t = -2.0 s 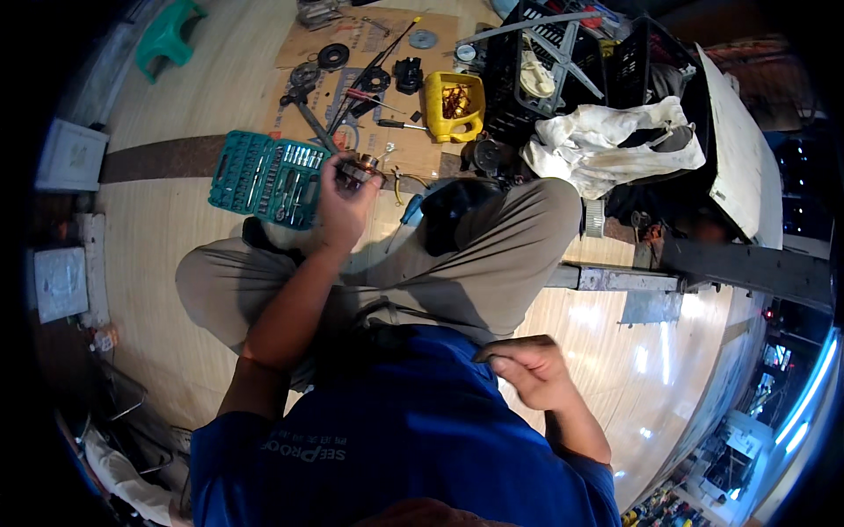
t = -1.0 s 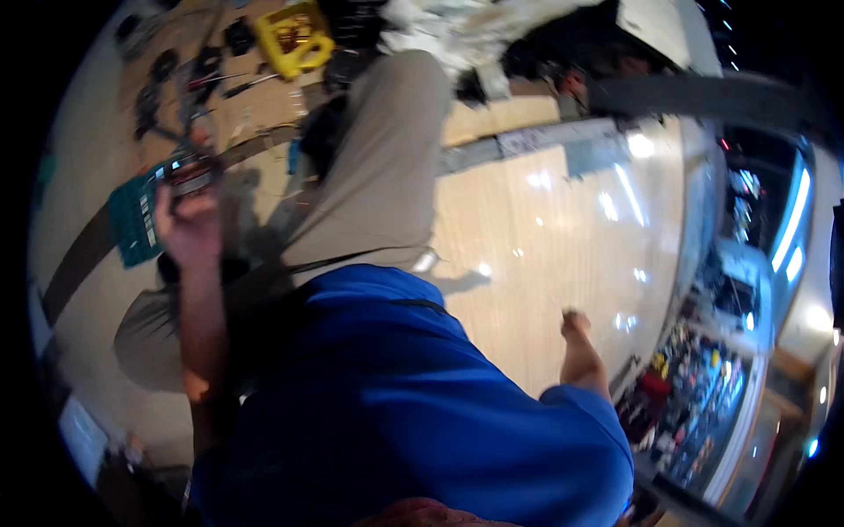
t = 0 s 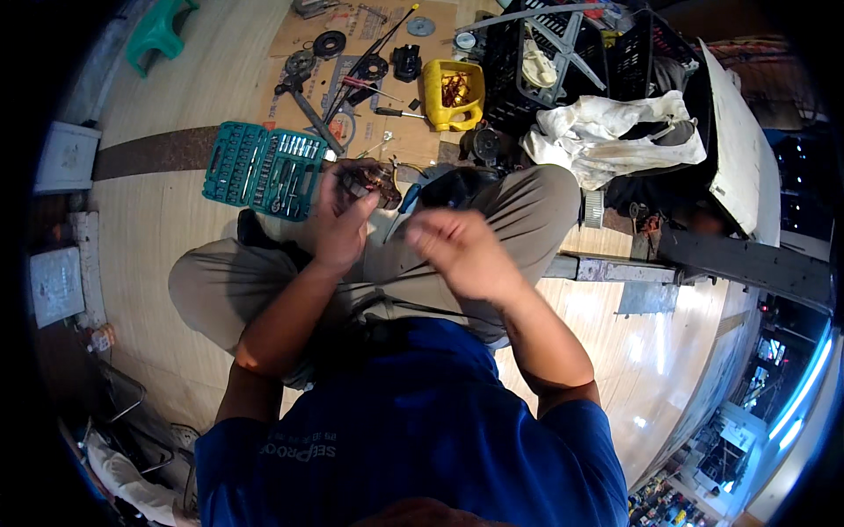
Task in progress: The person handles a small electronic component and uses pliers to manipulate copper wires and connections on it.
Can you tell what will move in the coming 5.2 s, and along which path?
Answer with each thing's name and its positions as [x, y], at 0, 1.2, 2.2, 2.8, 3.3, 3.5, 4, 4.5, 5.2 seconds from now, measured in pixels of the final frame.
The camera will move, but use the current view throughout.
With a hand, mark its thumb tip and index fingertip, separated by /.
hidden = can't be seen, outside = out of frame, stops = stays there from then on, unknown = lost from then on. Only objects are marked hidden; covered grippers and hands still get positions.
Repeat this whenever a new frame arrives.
copper-wound motor armature: [369, 184] [351, 163] [379, 170] [381, 184] [380, 172] [381, 180] [359, 170] [359, 166] [369, 166]
thin copper wire strand: hidden hidden hidden [418, 193] [440, 189] [447, 188] [436, 186] hidden hidden
left hand: [370, 195]/[358, 162] [370, 164]/[353, 148] [348, 169]/[363, 141] [366, 201]/[370, 157] [359, 175]/[363, 148] [361, 185]/[372, 155] [329, 165]/[356, 152] [367, 172]/[354, 152] [369, 170]/[365, 149]
right hand: [409, 236]/[404, 240] [455, 317]/[448, 309] [551, 379]/[550, 367] [426, 199]/[421, 211] [439, 228]/[441, 229] [482, 189]/[486, 192] [477, 211]/[478, 212] [427, 293]/[425, 290] [620, 232]/[612, 226]

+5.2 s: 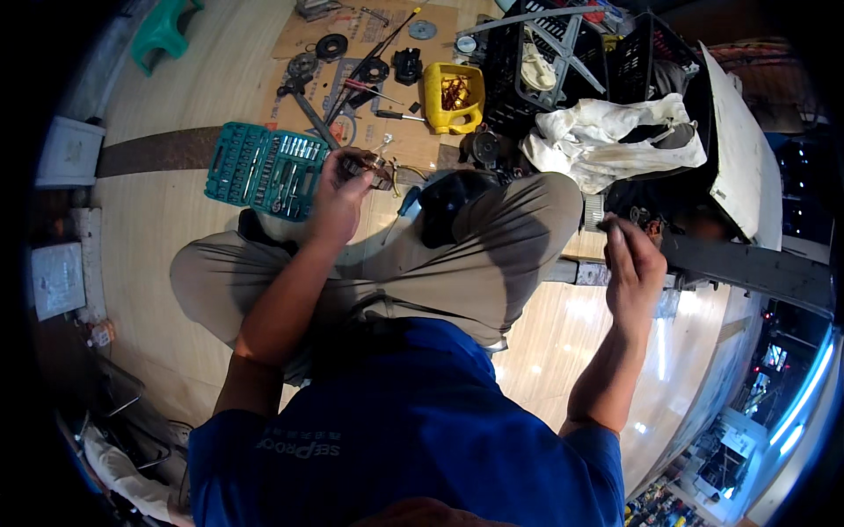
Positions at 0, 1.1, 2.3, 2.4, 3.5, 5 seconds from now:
copper-wound motor armature: [364, 169] [365, 166] [368, 173] [368, 174] [343, 157] [375, 194]
thin copper wire strand: hidden hidden [401, 214] [401, 214] hidden [412, 201]
left hand: [364, 173]/[360, 152] [336, 166]/[348, 145] [358, 181]/[354, 152] [355, 180]/[353, 151] [319, 154]/[332, 146] [375, 215]/[364, 175]
right hand: [613, 232]/[605, 226] [521, 439]/[519, 436] [413, 245]/[416, 241] [426, 234]/[428, 231] [570, 333]/[568, 335] [424, 207]/[420, 217]

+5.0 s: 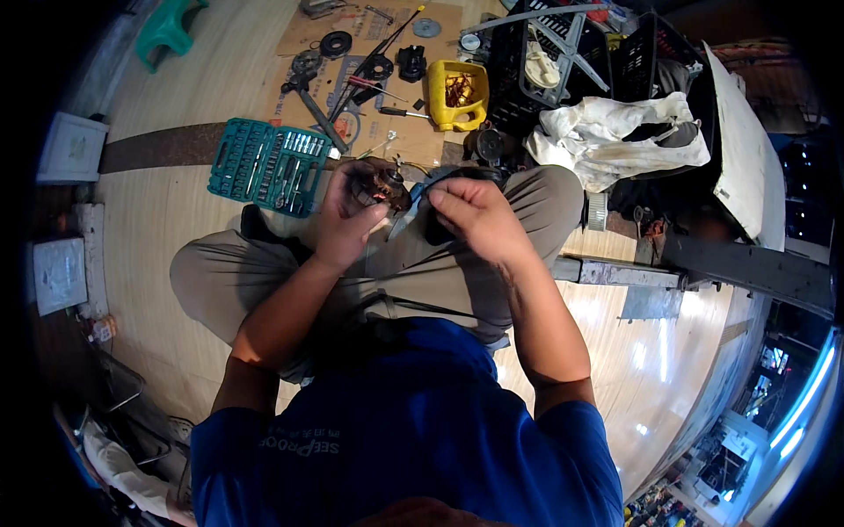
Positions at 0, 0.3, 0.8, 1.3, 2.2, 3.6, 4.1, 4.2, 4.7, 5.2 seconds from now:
copper-wound motor armature: [378, 186] [373, 172] [383, 176] [356, 167] [359, 161] [376, 166] [382, 178] [375, 174] [356, 156] [351, 151]
thin copper wire strand: [415, 192] [430, 188] [450, 181] [427, 187] hidden [465, 223] [495, 223] hidden hidden hidden
left hand: [379, 206]/[368, 167] [368, 185]/[360, 154] [350, 179]/[368, 154] [323, 161]/[351, 148] [347, 161]/[347, 147] [338, 161]/[354, 146] [359, 192]/[370, 155] [367, 191]/[367, 156] [371, 160]/[352, 146] [330, 147]/[340, 138]
right hand: [428, 198]/[424, 209] [405, 264]/[403, 262] [486, 183]/[491, 189] [464, 200]/[466, 206] [446, 312]/[444, 307] [566, 295]/[564, 294] [635, 272]/[633, 265] [644, 279]/[640, 273] [527, 382]/[523, 379] [568, 358]/[567, 360]

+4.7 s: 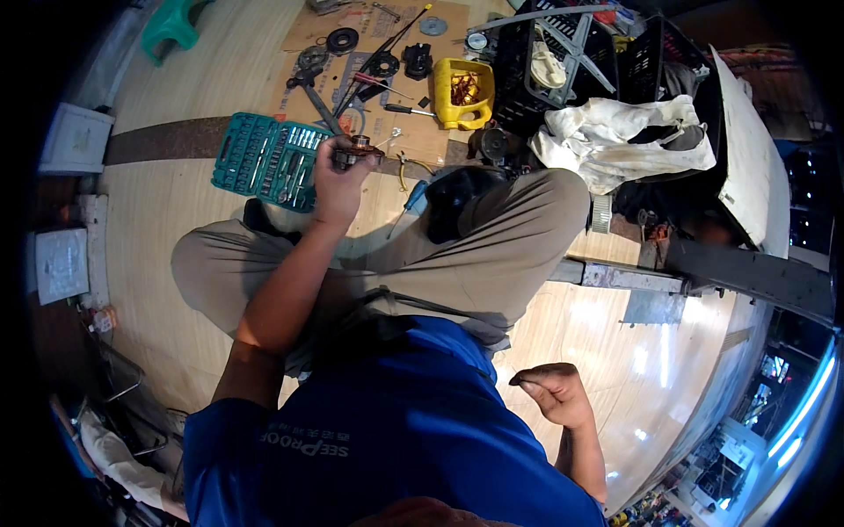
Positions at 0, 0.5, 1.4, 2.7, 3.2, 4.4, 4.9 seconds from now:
copper-wound motor armature: [355, 153] [349, 148] [380, 173] [361, 168] [361, 158] [373, 177] [372, 174]
thin copper wire strand: hidden hidden hidden [436, 202] hidden [490, 218] [457, 215]
left hand: [369, 157]/[351, 143] [328, 144]/[339, 135] [333, 197]/[355, 147] [346, 184]/[357, 140] [370, 175]/[354, 140] [348, 195]/[371, 135] [339, 176]/[373, 135]
right hand: [524, 383]/[520, 380] [567, 359]/[566, 361] [529, 406]/[526, 391] [468, 212]/[472, 213] [426, 310]/[421, 301] [592, 258]/[590, 249] [594, 275]/[592, 265]

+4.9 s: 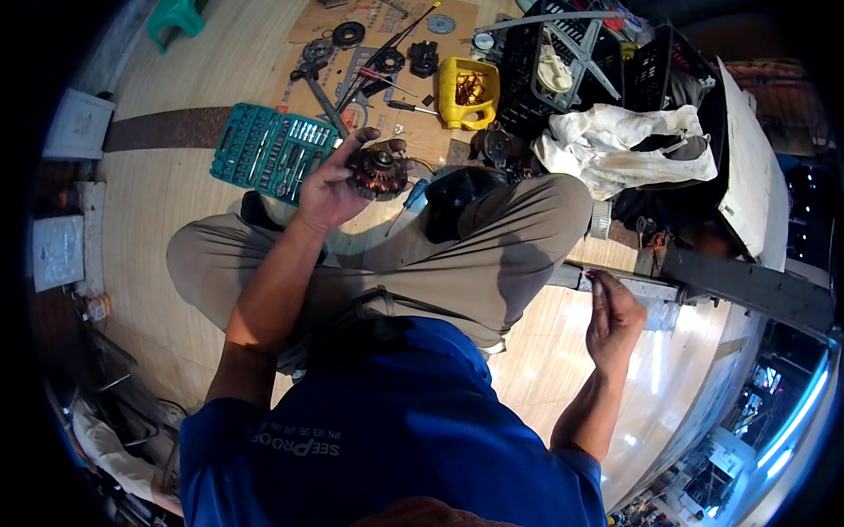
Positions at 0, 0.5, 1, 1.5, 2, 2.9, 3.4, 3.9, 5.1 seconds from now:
copper-wound motor armature: [377, 171] [367, 163] [376, 173] [373, 180] [370, 174] [354, 180] [353, 169] [359, 163] [347, 160]
yellow-handled pliers: [418, 163] [418, 163] [418, 163] [418, 163] [418, 163] [415, 168] [422, 154] [451, 120] [417, 141]
thin copper wire strand: [459, 217] [427, 213] [396, 210] [394, 189] [406, 168] [386, 200] stops
left hand: [344, 172]/[380, 131] [336, 144]/[367, 127] [351, 147]/[377, 136] [352, 155]/[376, 144] [349, 149]/[372, 140] [320, 168]/[345, 160] [318, 155]/[349, 144] [324, 140]/[362, 131] [303, 138]/[348, 130]
right hand: [595, 284]/[594, 274] [482, 351]/[479, 343] [406, 228]/[410, 212] [408, 194]/[402, 201] [438, 161]/[437, 177] [399, 180]/[403, 181] [417, 155]/[421, 159] [487, 135]/[453, 128] [422, 160]/[416, 132]

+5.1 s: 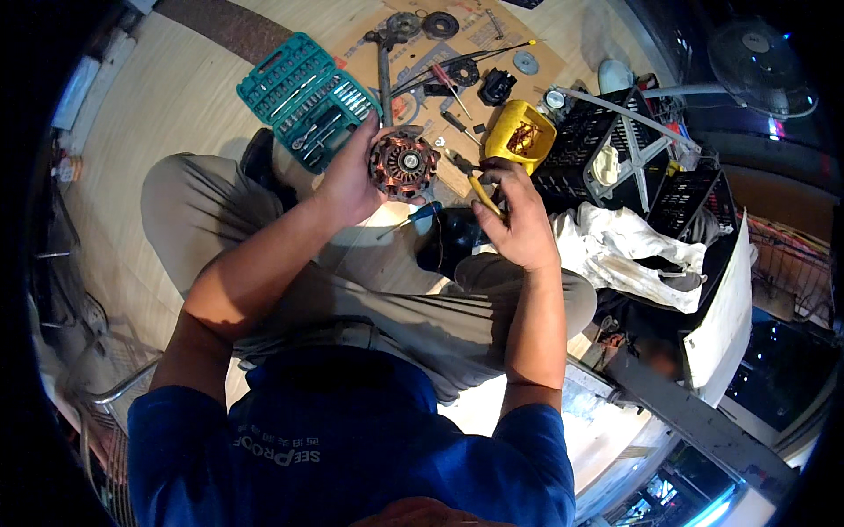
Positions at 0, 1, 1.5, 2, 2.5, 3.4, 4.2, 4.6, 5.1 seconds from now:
yellow-handled pliers: [476, 179] [462, 204] [461, 200] [457, 206] [453, 199] [458, 196] [445, 195] [444, 196] [432, 192]
left hand: [371, 115]/[420, 133] [378, 112]/[420, 128] [375, 112]/[423, 136] [378, 115]/[424, 136] [371, 118]/[414, 122] [365, 115]/[406, 113] [358, 116]/[407, 115] [361, 118]/[407, 119] [358, 126]/[396, 125]
right hand: [479, 206]/[488, 175] [475, 229]/[474, 189] [472, 226]/[473, 185] [470, 228]/[466, 188] [466, 224]/[464, 185] [459, 216]/[466, 181] [451, 216]/[460, 183] [446, 217]/[454, 184] [435, 213]/[445, 194]

